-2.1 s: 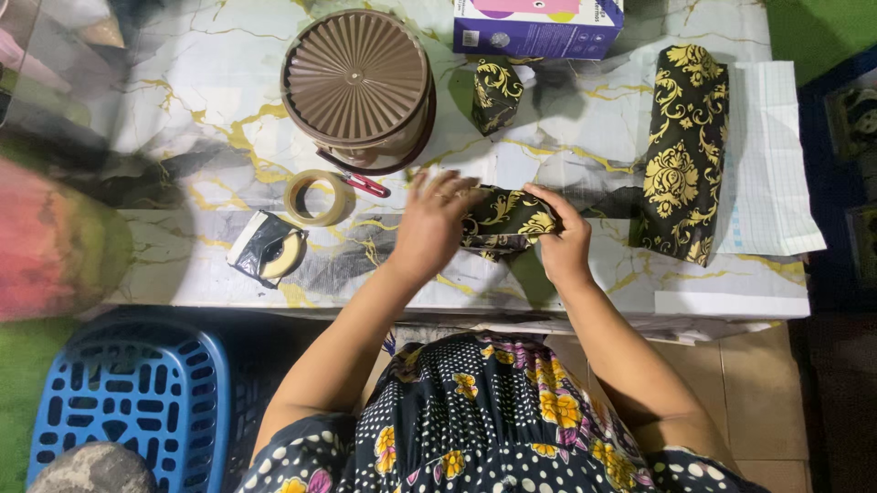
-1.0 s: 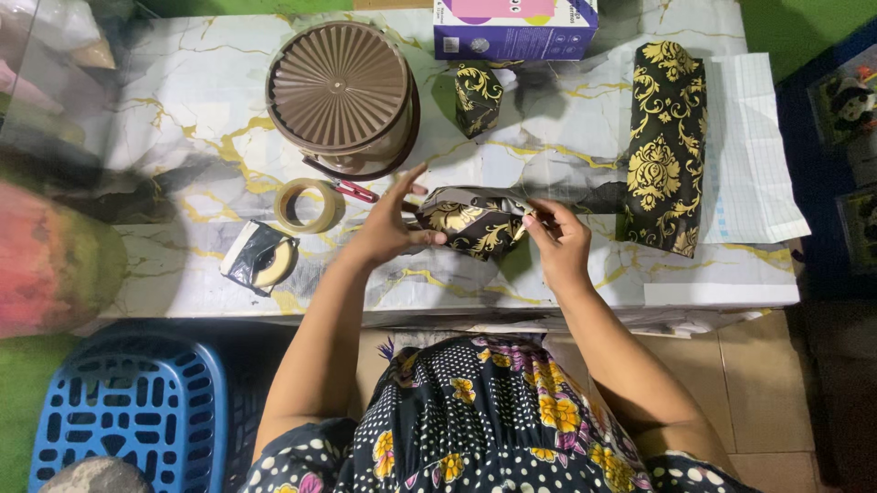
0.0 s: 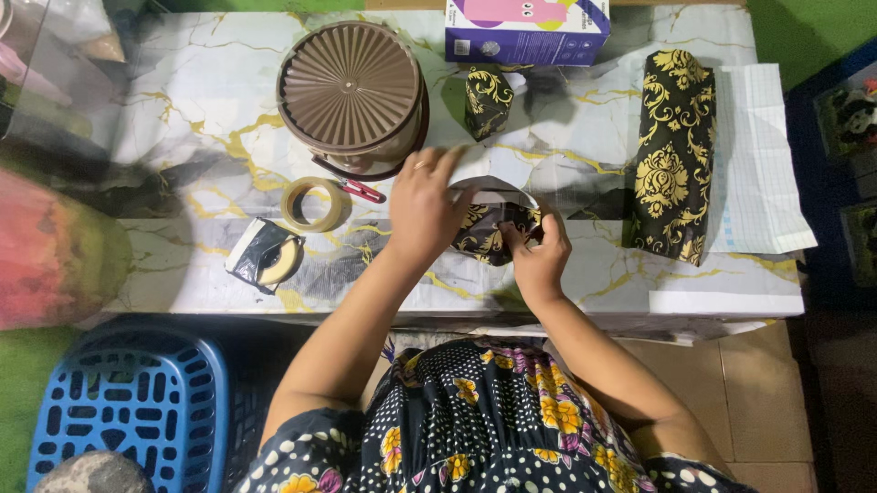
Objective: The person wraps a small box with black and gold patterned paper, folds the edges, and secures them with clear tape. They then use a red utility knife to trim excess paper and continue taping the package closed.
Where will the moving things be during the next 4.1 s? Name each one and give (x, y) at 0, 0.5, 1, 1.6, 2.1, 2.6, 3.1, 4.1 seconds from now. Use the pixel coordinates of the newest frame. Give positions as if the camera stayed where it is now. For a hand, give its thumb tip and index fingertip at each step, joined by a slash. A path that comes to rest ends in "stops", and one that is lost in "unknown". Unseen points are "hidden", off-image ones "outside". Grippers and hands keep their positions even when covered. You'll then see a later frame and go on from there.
small box wrapped in black and gold paper: (491, 225) (482, 222) (483, 226) (494, 235) (485, 230) (471, 220) stops
left hand: (471, 190)/(461, 151) (497, 166)/(514, 170) (503, 189)/(508, 172) (519, 200)/(510, 182) (503, 178)/(527, 169) (450, 240)/(424, 198) (457, 227)/(438, 188) (459, 216)/(450, 187)
right hand: (506, 223)/(528, 207) (510, 228)/(524, 200) (501, 237)/(504, 210) (498, 258)/(502, 224) (494, 255)/(497, 223) (495, 223)/(493, 216) (483, 212)/(490, 196) (475, 198)/(493, 198)

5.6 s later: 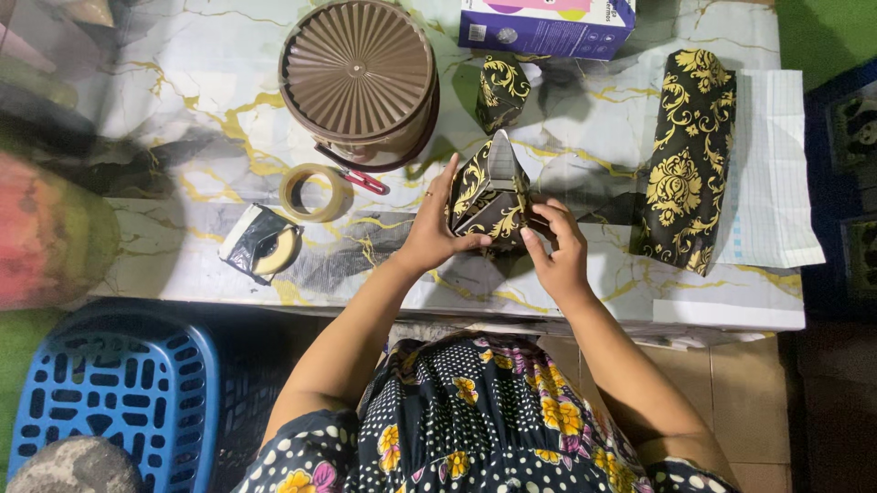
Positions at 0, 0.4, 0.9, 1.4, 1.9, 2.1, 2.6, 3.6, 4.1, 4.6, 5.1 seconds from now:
small box wrapped in black and gold paper: (491, 205) (492, 209) (492, 209) (493, 208) (493, 209) (492, 209) (503, 197) (503, 189) stops
round brown lidded container: (359, 79) (359, 79) (359, 79) (359, 79) (359, 79) (359, 79) (359, 79) (367, 73) (398, 80) stops
left hand: (490, 247)/(453, 155) (489, 226)/(445, 152) (489, 224)/(448, 152) (488, 221)/(451, 155) (485, 206)/(456, 165) (487, 205)/(463, 172) (485, 195)/(460, 164) (486, 191)/(464, 157) (482, 191)/(456, 156) stops
right hand: (525, 230)/(536, 206) (532, 229)/(539, 223) (511, 211)/(516, 192) (508, 194)/(516, 192) (507, 193)/(518, 186) (507, 181)/(516, 176) (465, 48)/(461, 47) (425, 57)/(433, 45) (471, 76)/(473, 65) (473, 64)/(474, 66) (480, 79)/(478, 67)

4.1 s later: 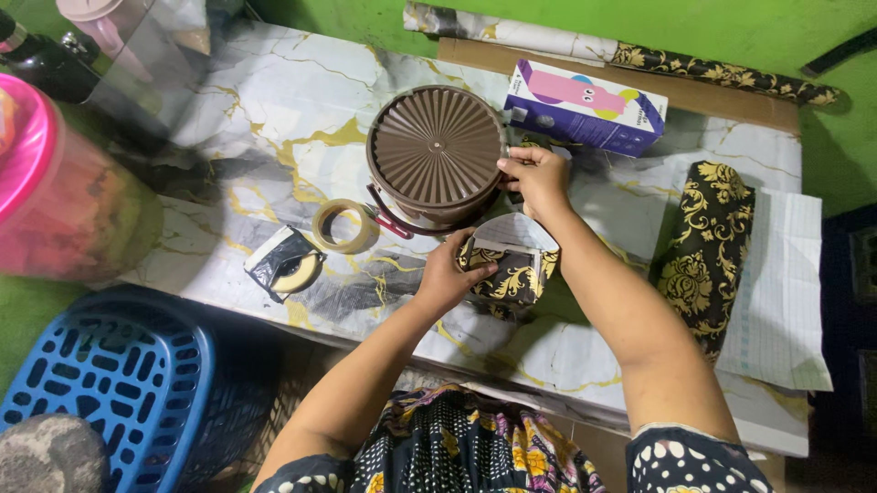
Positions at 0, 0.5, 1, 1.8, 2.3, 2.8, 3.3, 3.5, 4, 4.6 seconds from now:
piece of clear tape: hidden hidden hidden hidden hidden (505, 155) (505, 158) (510, 153) (514, 246) (504, 274)
left hand: (495, 268)/(477, 231) (495, 267)/(478, 232) (494, 267)/(476, 232) (496, 270)/(477, 233) (495, 270)/(480, 235) (495, 270)/(478, 234) (495, 270)/(478, 235) (496, 270)/(478, 232) (497, 277)/(480, 224) (495, 279)/(498, 266)
right hand: (503, 162)/(507, 152) (507, 152)/(507, 154) (511, 165)/(511, 154) (512, 160)/(511, 154) (510, 157)/(507, 156) (512, 156)/(508, 157) (511, 156)/(510, 157) (521, 152)/(521, 150) (537, 244)/(531, 241) (521, 277)/(512, 278)

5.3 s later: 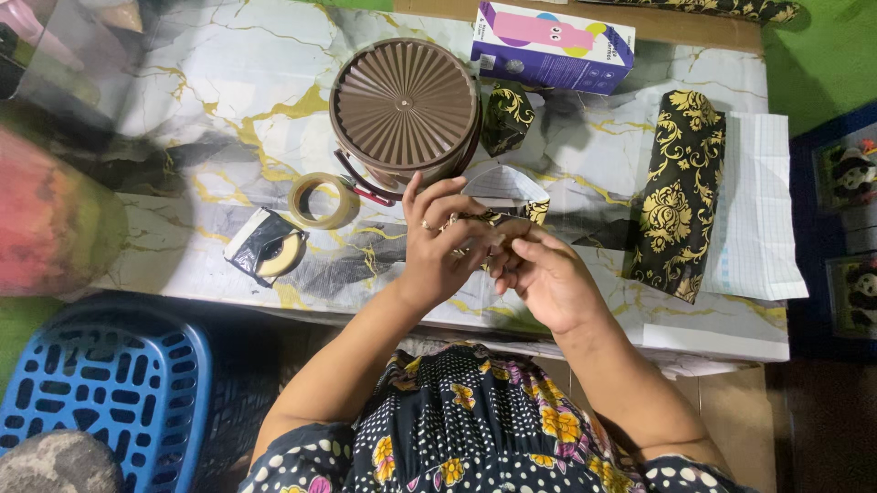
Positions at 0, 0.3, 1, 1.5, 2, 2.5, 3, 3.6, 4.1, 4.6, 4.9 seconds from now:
piece of clear tape: (495, 244) (495, 248) (502, 256) (512, 256) (516, 261) (517, 261) (538, 201) (527, 202) (530, 201) (505, 205) (509, 215)
left hand: (485, 240)/(483, 233) (482, 248)/(480, 253) (492, 251)/(492, 256) (499, 256)/(506, 257) (496, 261)/(495, 255) (503, 266)/(510, 254) (492, 290)/(505, 252) (494, 273)/(510, 232) stops
right hand: (523, 247)/(501, 238) (515, 249)/(504, 246) (521, 261)/(519, 261) (524, 265)/(528, 258) (529, 261)/(533, 231) (528, 268)/(533, 264) (540, 195)/(544, 152) (527, 204)/(530, 166) (534, 206)/(542, 201) (507, 205)/(510, 198) (515, 217)/(519, 212)

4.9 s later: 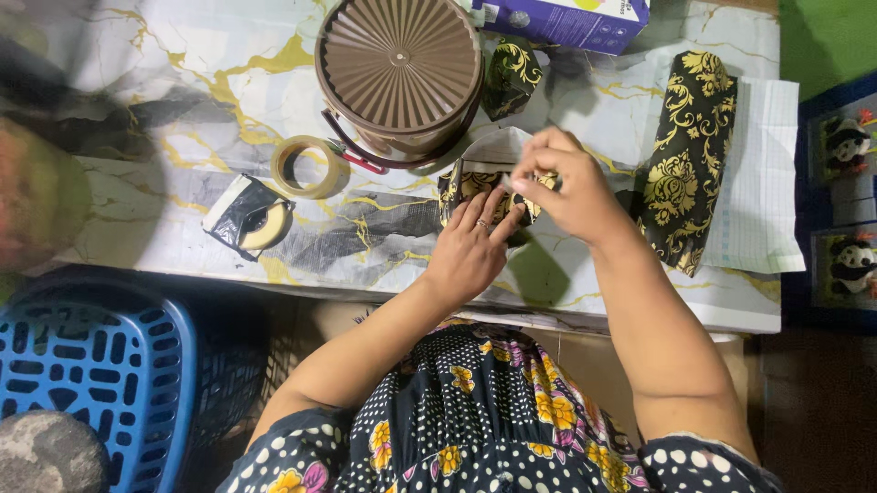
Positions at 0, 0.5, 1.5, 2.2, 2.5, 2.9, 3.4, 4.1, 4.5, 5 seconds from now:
piece of clear tape: (508, 183) (521, 223) (519, 181) (518, 180) (521, 221) (512, 217) (507, 208) (503, 181) hidden hidden
left hand: (496, 244)/(513, 203) (497, 232)/(504, 202) (496, 235)/(503, 198) (496, 235)/(505, 192) (500, 225)/(506, 192) (503, 223)/(502, 196) (500, 216)/(492, 211) (494, 235)/(504, 199) (493, 240)/(505, 197) (491, 239)/(505, 214)
right hand: (516, 185)/(520, 180) (522, 227)/(524, 230) (521, 186)/(524, 181) (516, 177)/(517, 173) (524, 224)/(523, 221) (518, 222)/(519, 221) (513, 212)/(516, 198) (509, 175)/(505, 174) (507, 164)/(508, 165) (511, 145)/(512, 147)

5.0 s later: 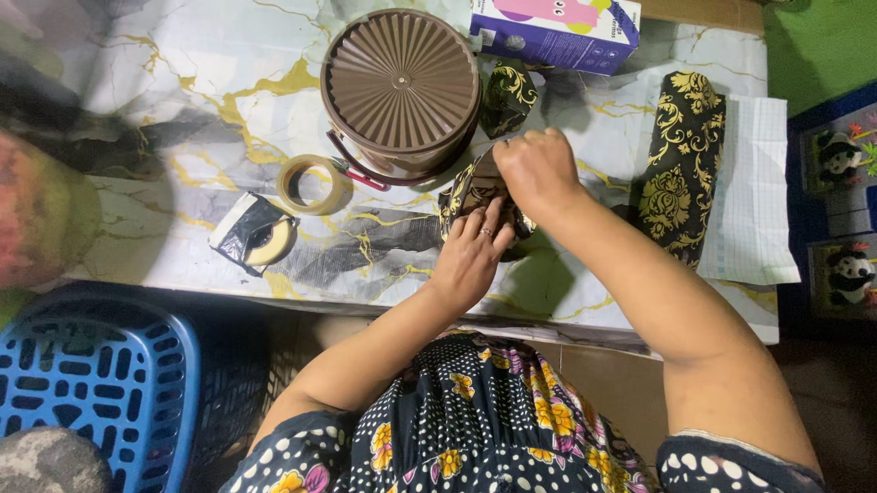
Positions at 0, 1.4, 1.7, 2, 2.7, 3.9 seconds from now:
left hand: (491, 250)/(504, 225) (495, 248)/(507, 215) (493, 242)/(507, 194) (495, 239)/(512, 213) (465, 214)/(446, 166) (465, 216)/(473, 167)
right hand: (509, 158)/(510, 161) (529, 204)/(527, 196) (525, 209)/(513, 194) (511, 230)/(537, 191) (511, 215)/(512, 201) (492, 219)/(505, 181)

